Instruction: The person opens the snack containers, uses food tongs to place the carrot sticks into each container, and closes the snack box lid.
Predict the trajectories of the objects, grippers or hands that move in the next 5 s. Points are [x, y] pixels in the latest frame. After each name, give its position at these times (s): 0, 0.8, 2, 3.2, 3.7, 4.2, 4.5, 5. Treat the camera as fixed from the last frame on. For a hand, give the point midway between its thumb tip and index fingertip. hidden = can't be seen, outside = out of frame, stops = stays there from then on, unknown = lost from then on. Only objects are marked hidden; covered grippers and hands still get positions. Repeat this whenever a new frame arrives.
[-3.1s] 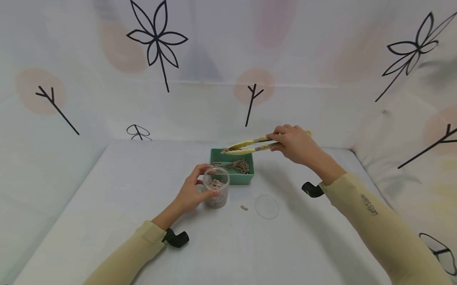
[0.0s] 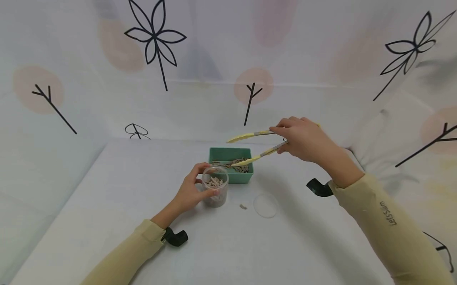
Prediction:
yellow food tongs: [271, 141] [243, 146] [246, 144] [251, 151] [248, 149] [239, 145] [245, 147] [254, 144]
right hand: [281, 143] [250, 139] [255, 138] [263, 148] [259, 144] [249, 138] [256, 143] [268, 140]

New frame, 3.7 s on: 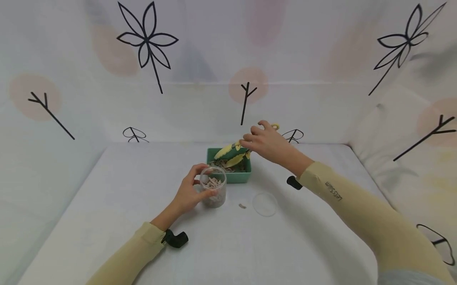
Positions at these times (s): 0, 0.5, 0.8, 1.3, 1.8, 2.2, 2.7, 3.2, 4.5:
yellow food tongs: [244, 148] [235, 145] [242, 147] [250, 144] [257, 136] [250, 146] [243, 155] [253, 149] [309, 175]
bunch of brownish snack sticks: hidden hidden [219, 165] [219, 163] [220, 151] [211, 167] [210, 180] hidden hidden
right hand: [255, 143] [245, 138] [253, 142] [264, 139] [273, 131] [268, 138] [258, 146] [270, 137] [327, 181]

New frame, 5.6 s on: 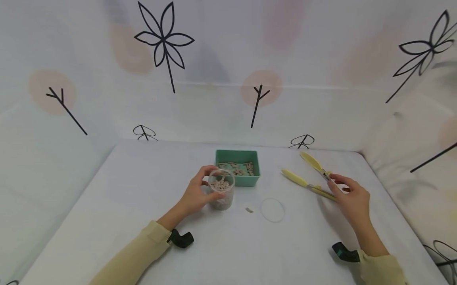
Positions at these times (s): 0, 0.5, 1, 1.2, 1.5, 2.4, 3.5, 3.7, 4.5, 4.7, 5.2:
clear plastic snack cup: [221, 190] [221, 190] [221, 189] [221, 190] [221, 190] [225, 192] [229, 194] stops
clear round lid: [272, 210] [272, 210] [272, 209] [272, 207] [270, 206] [249, 184] [234, 185] [231, 185] stops
left hand: [227, 181] [226, 181] [227, 181] [226, 180] [226, 180] [232, 185] [239, 191] stops
right hand: [337, 179] [283, 201] [276, 210] [276, 207] [272, 204] [258, 192] [244, 195] [239, 193] [235, 194] [234, 194] [231, 193]

